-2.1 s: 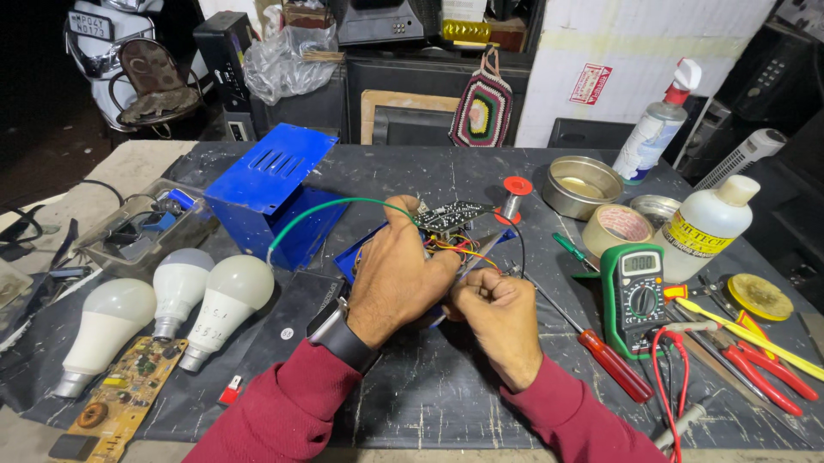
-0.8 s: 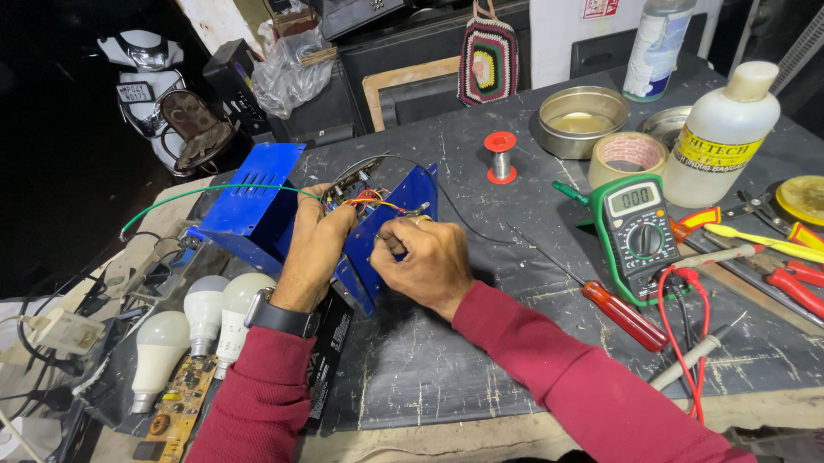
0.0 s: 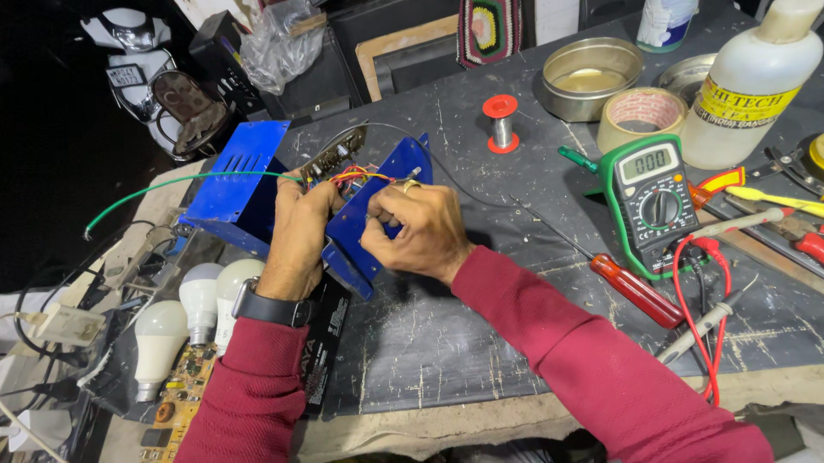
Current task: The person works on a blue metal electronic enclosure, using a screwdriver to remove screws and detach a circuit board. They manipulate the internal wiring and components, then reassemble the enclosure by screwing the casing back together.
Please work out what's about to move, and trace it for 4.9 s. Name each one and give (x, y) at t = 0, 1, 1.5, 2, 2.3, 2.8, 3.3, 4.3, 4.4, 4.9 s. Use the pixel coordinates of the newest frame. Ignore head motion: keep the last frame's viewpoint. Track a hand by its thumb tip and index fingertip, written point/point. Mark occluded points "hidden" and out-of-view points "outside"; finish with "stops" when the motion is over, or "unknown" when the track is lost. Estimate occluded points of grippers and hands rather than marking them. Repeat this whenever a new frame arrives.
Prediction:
blue metal enclosure base with wired circuit board: (367, 212) (343, 207) (339, 212) (368, 220) (357, 234) (338, 241) (348, 248) (351, 242) (353, 240) (327, 219)
left hand: (335, 195)/(323, 171) (298, 193)/(307, 199) (296, 198)/(306, 202) (344, 214)/(322, 179) (338, 229)/(311, 187) (321, 237)/(294, 196) (317, 248)/(290, 195) (339, 236)/(306, 195) (338, 237)/(306, 195) (325, 238)/(273, 178)
right hand: (371, 221)/(377, 217) (405, 204)/(412, 201) (409, 199)/(417, 191) (410, 204)/(416, 201) (409, 220)/(418, 215) (405, 236)/(407, 230) (425, 252)/(429, 245) (415, 244)/(419, 237) (412, 244)/(416, 237) (387, 213)/(392, 209)

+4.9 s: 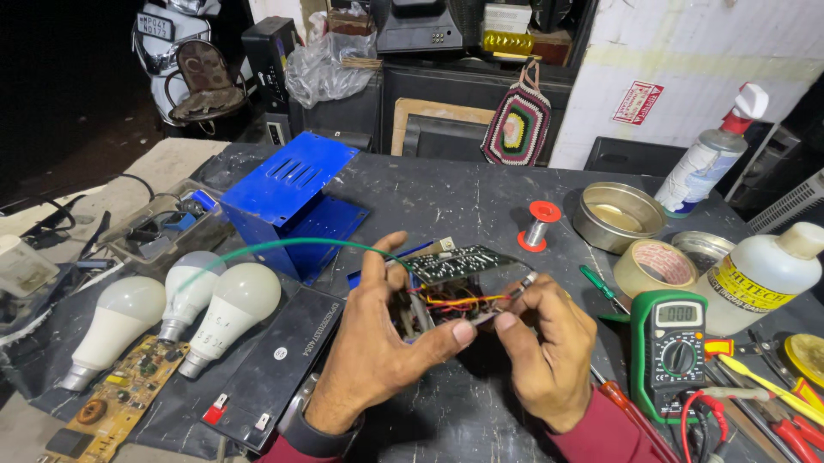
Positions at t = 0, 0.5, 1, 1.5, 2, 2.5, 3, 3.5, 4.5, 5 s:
blue metal enclosure base with wired circuit board: (451, 302) (452, 287) (461, 289) (436, 277) (450, 277) (463, 290) (469, 296) stops
left hand: (461, 329)/(404, 242) (439, 255)/(411, 230) (439, 255)/(418, 216) (401, 225)/(395, 228) (430, 238)/(427, 217) (467, 259)/(452, 211) (468, 267)/(453, 219) (461, 267)/(437, 230) (452, 261)/(419, 231) (449, 262)/(435, 236)
right hand: (509, 316)/(514, 314) (499, 241)/(508, 240) (513, 234)/(522, 223) (502, 220)/(505, 224) (500, 217)/(508, 215) (498, 227)/(503, 223) (496, 233)/(503, 229) (496, 248)/(498, 242) (488, 257)/(490, 257) (494, 241)/(493, 239)

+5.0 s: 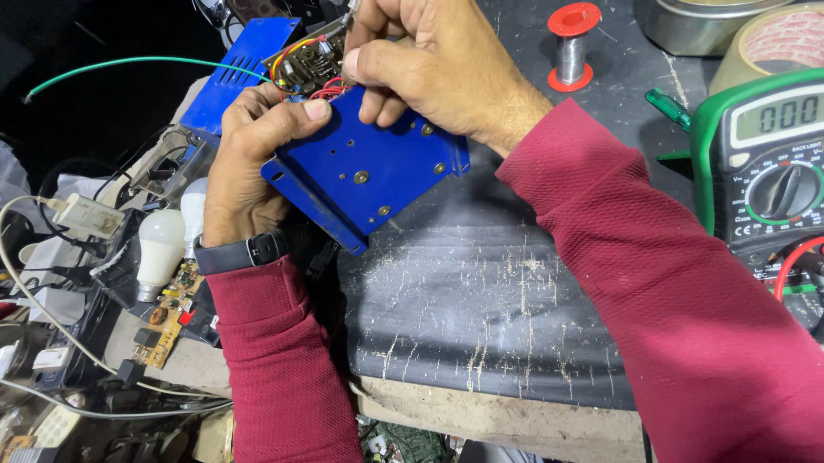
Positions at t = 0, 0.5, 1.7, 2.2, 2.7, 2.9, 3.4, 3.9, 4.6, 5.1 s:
blue metal enclosure base with wired circuit board: (358, 148) (365, 148) (360, 146) (362, 146) (355, 148) (353, 148) (346, 151) (342, 146) (331, 140) (331, 139)
small metal screw: hidden hidden hidden (376, 131) (357, 142) (355, 141) (348, 142) (343, 142) (332, 145) (332, 146)
left hand: (314, 105)/(315, 79) (322, 105)/(314, 93) (317, 99)/(302, 97) (319, 92)/(305, 93) (318, 94)/(301, 93) (317, 94)/(304, 94) (319, 95)/(301, 92) (319, 92)/(292, 88) stops
right hand: (353, 54)/(355, 53) (361, 56)/(363, 50) (379, 35)/(391, 43) (386, 136)/(389, 134) (369, 146)/(374, 139) (366, 146)/(371, 138) (355, 145)/(361, 143) (354, 140)/(353, 145) (340, 144)/(342, 148) (344, 151)/(345, 152)

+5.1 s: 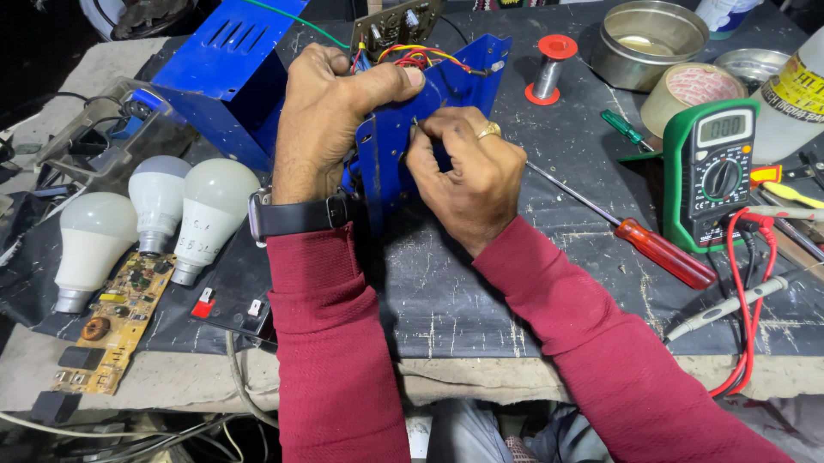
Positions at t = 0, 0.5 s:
left hand: (405, 72)/(366, 60) (412, 75)/(395, 72)

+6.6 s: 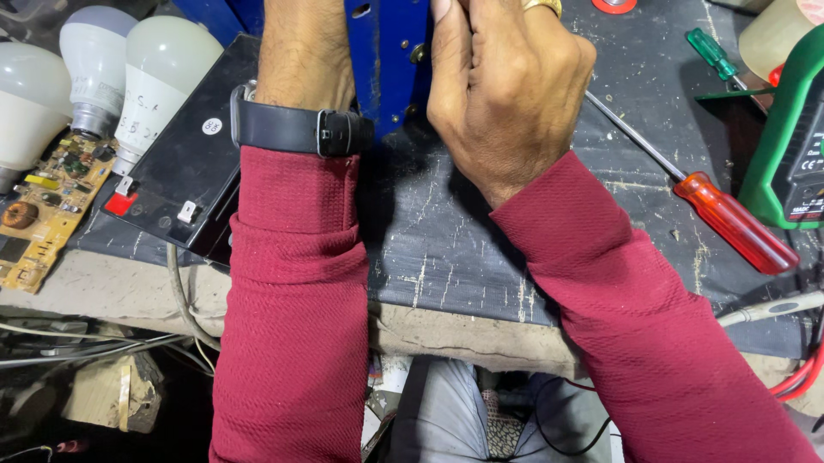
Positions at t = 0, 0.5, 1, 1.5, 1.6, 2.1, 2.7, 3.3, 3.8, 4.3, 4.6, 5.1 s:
blue metal enclosure base with wired circuit board: hidden hidden outside outside outside outside outside (426, 10) (422, 38) (389, 45) (395, 41) (411, 25)
right hand: outside outside/(449, 5) outside/(465, 1) (445, 3)/(457, 10) (448, 7)/(457, 5) outside outside outside/(470, 14) outside/(515, 7) (466, 7)/(438, 25) outside/(447, 18) outside

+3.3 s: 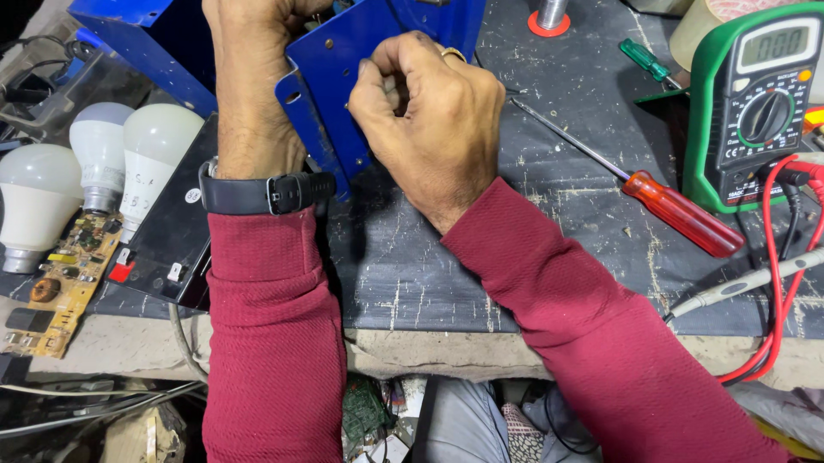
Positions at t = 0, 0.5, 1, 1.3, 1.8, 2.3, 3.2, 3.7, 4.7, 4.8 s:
blue metal enclosure base with wired circuit board: (350, 75) (351, 97) (330, 105) (334, 100) (343, 87) (334, 104) (325, 95) (340, 94) (374, 53) (367, 44)
left hand: outside/(304, 32) (281, 1)/(265, 42) (241, 12)/(227, 49) (249, 9)/(236, 42) outside/(257, 27) (252, 7)/(243, 34) (254, 36)/(240, 45) unknown
right hand: (365, 64)/(380, 75) (429, 43)/(423, 61) (391, 62)/(372, 79) (399, 55)/(380, 73) (406, 34)/(395, 52) (397, 50)/(387, 82) (394, 59)/(371, 75) (385, 58)/(374, 64) outside outside

